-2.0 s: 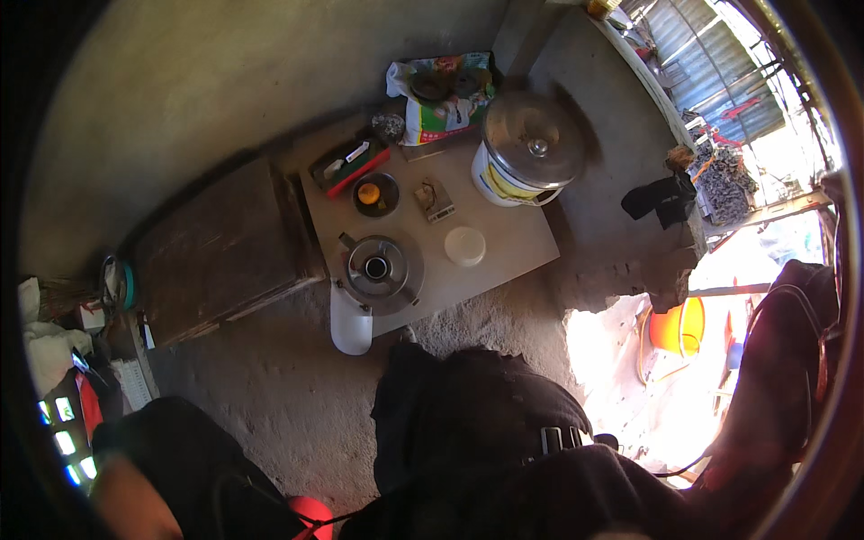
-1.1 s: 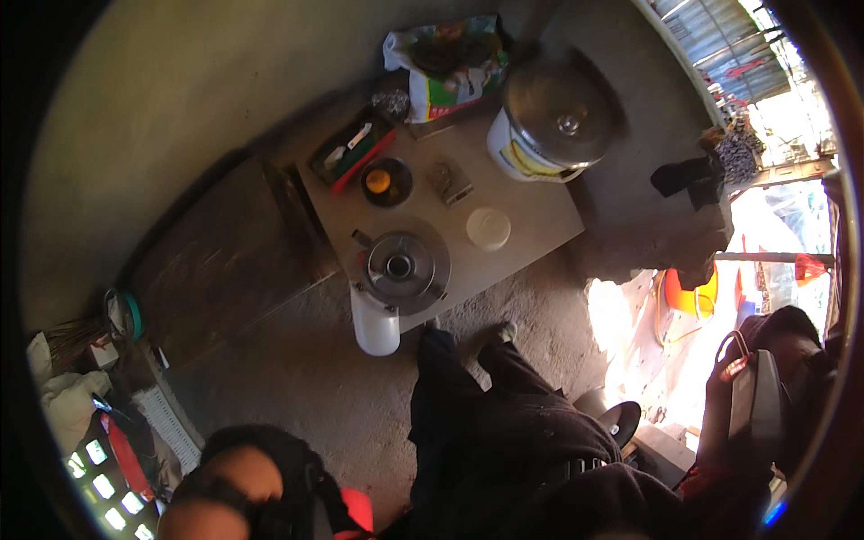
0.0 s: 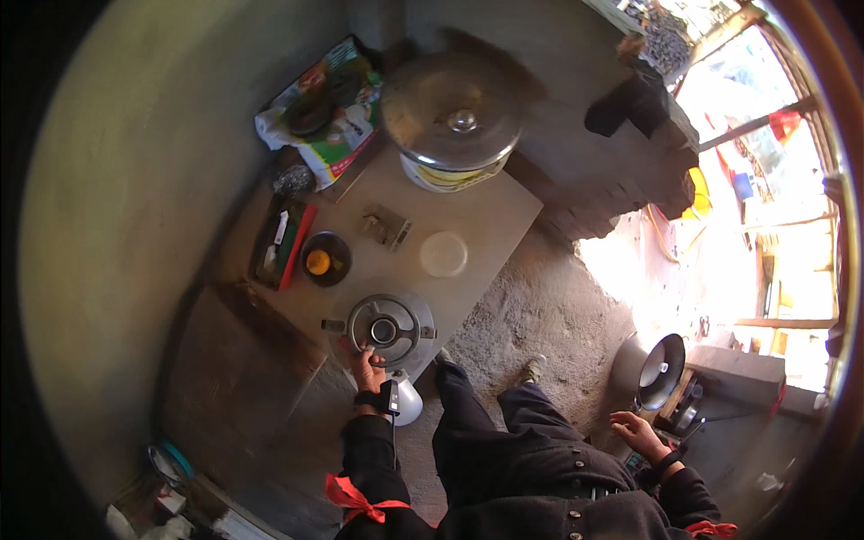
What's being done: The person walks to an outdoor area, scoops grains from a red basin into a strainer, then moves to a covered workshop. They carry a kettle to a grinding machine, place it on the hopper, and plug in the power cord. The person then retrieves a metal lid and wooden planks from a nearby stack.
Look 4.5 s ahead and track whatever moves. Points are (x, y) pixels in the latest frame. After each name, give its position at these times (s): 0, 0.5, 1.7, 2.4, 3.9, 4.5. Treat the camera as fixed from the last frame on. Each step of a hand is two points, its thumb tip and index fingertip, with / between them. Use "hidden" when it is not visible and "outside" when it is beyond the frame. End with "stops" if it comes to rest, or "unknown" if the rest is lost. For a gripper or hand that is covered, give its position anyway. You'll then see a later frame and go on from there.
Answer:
metal grinder lid with handwheel and white spout: (385, 328) (404, 382) (612, 316) (694, 258) (724, 233) (744, 192)
left hand: (371, 348)/(362, 344) (375, 382)/(373, 378) (583, 325)/(582, 319) (680, 255)/(679, 250) (715, 228)/(713, 226) (737, 195)/(736, 192)
right hand: (615, 427)/(614, 416) (619, 447)/(616, 444) (710, 372)/(706, 372) (731, 336)/(727, 337) (750, 288)/(747, 289) (753, 230)/(751, 231)

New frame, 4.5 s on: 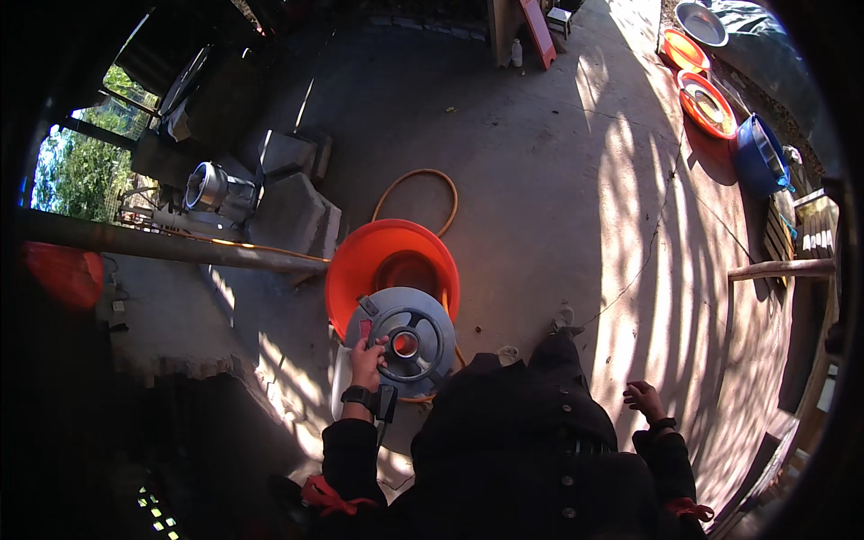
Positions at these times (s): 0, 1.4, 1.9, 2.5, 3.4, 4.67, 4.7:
metal grinder lid with handwheel and white spout: (402, 342) (389, 173) (352, 127) (290, 101) (268, 82) (257, 78) (257, 77)
left hand: (382, 348)/(377, 342) (384, 179)/(378, 185) (349, 130)/(347, 132) (291, 102)/(289, 104) (269, 77)/(270, 80) (254, 72)/(257, 72) (254, 72)/(257, 72)
right hand: (630, 387)/(628, 385) (479, 49)/(484, 54) (358, 18)/(361, 20) (296, 36)/(300, 37) (198, 123)/(200, 122) (171, 175)/(171, 180) (169, 175)/(169, 180)

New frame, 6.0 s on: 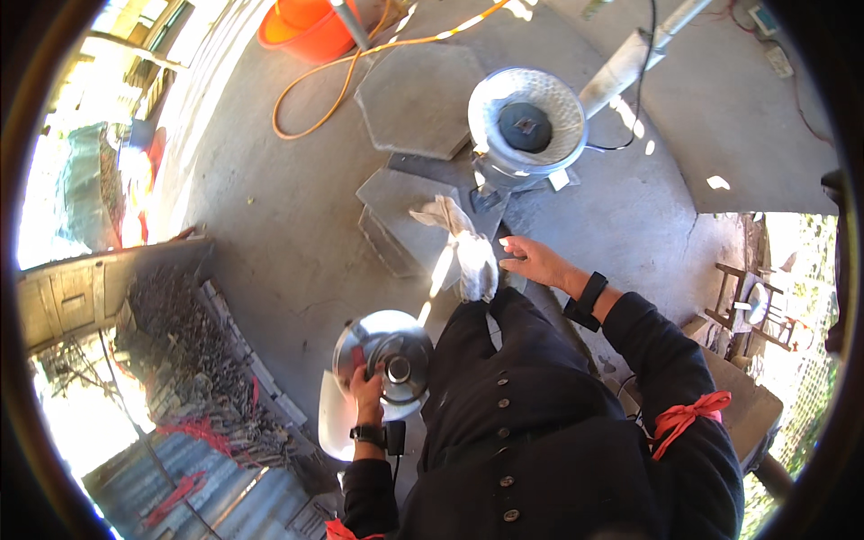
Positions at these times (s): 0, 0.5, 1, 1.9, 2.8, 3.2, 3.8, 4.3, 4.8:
metal grinder lid with handwheel and white spout: (387, 363) (392, 297) (452, 260) (546, 114) (544, 109) (541, 105) (535, 112) (548, 109) (549, 106)
left hand: (379, 376)/(378, 367) (377, 316)/(379, 304) (436, 261)/(438, 254) (527, 87)/(529, 81) (539, 83)/(540, 80) (521, 63)/(524, 53) (430, 315)/(434, 314) (488, 301)/(492, 298) (491, 306)/(495, 303)
right hand: (504, 266)/(501, 249) (445, 303)/(445, 279) (484, 283)/(483, 281) (555, 143)/(554, 147) (558, 122)/(552, 132) (562, 119)/(555, 130) (574, 114)/(568, 121) (579, 108)/(576, 116) (579, 107)/(576, 116)

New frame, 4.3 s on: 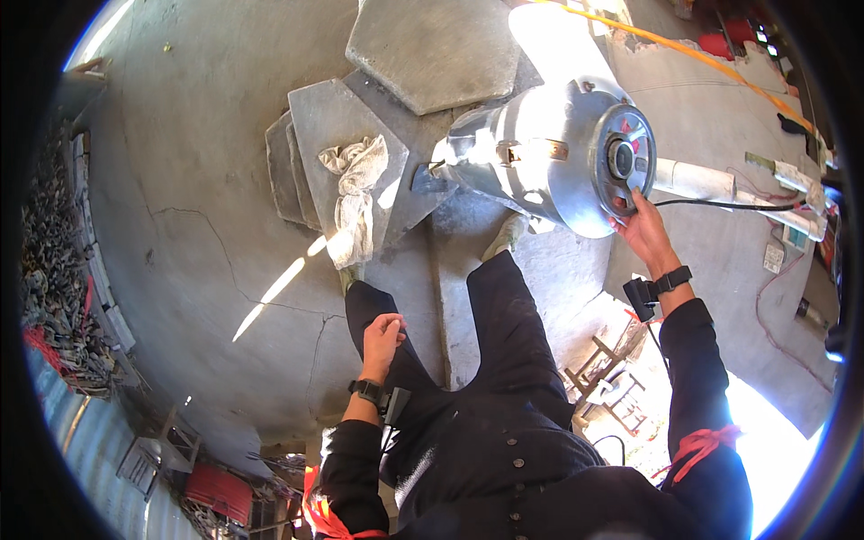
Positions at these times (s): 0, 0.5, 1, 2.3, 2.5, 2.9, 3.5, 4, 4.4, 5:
metal grinder lid with handwheel and white spout: (601, 159) (603, 158) (604, 158) (614, 186) (615, 187) (611, 182) (609, 177) (599, 172) (594, 168) (577, 153)
left hand: (396, 321)/(401, 318) (395, 326)/(401, 323) (421, 306)/(427, 303) (440, 298)/(445, 296) (435, 301)/(440, 299) (423, 304)/(429, 303) (417, 306)/(423, 304) (360, 316)/(367, 313) (371, 308)/(376, 305) (437, 231)/(439, 232)
right hand: (636, 188)/(622, 189) (637, 188)/(622, 189) (638, 187)/(624, 187) (650, 206)/(640, 210) (652, 209)/(640, 213) (647, 201)/(638, 209) (645, 198)/(633, 206) (636, 197)/(624, 202) (633, 193)/(620, 197) (617, 181)/(610, 190)

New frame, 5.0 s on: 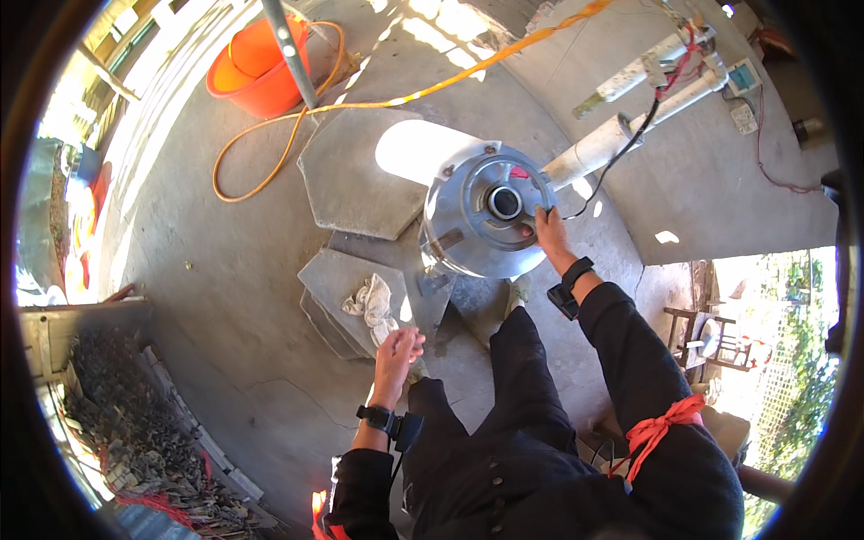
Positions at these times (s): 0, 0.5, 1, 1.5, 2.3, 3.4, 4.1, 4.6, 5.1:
left hand: (411, 334)/(418, 331) (456, 229)/(455, 231) (442, 213)/(443, 220) (451, 213)/(450, 225) (480, 207)/(485, 210) (484, 209)/(491, 215) (484, 210)/(491, 215) (484, 210)/(490, 215) (494, 206)/(492, 210)
right hand: (534, 205)/(539, 213) (557, 216)/(546, 220) (554, 209)/(544, 211) (530, 211)/(534, 207) (528, 171)/(534, 183) (523, 157)/(536, 179) (525, 159)/(538, 179) (524, 159)/(538, 180) (529, 153)/(542, 175)

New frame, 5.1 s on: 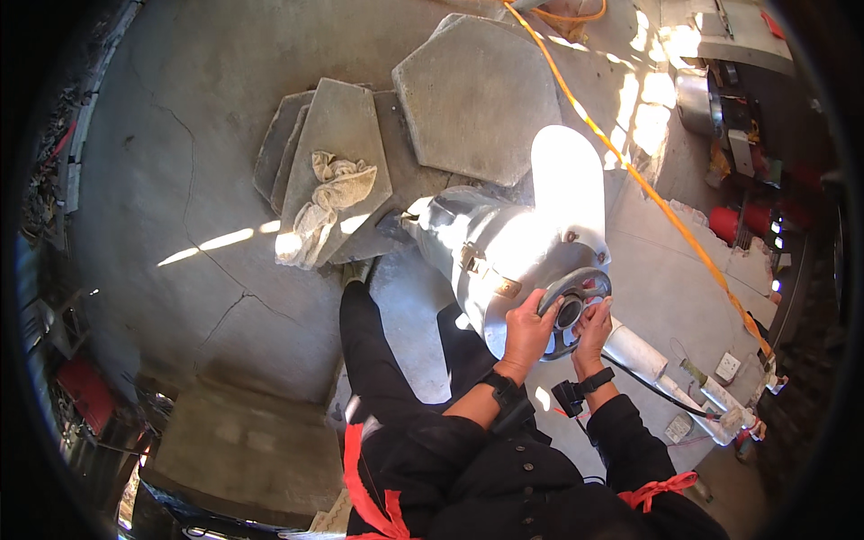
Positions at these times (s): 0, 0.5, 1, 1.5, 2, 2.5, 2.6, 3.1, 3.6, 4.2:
left hand: (560, 303)/(551, 298) (451, 258)/(449, 253) (459, 272)/(457, 264) (464, 297)/(469, 277) (510, 287)/(478, 268) (509, 287)/(488, 274) (507, 287)/(488, 273) (498, 283)/(480, 265) (498, 285)/(477, 256) (494, 276)/(479, 263)
right hand: (610, 297)/(592, 317) (607, 297)/(591, 316) (601, 294)/(585, 307) (596, 292)/(581, 301) (587, 324)/(578, 314) (552, 280)/(547, 281) (554, 285)/(553, 285) (571, 295)/(569, 297) (575, 304)/(577, 297) (574, 308)/(582, 301)

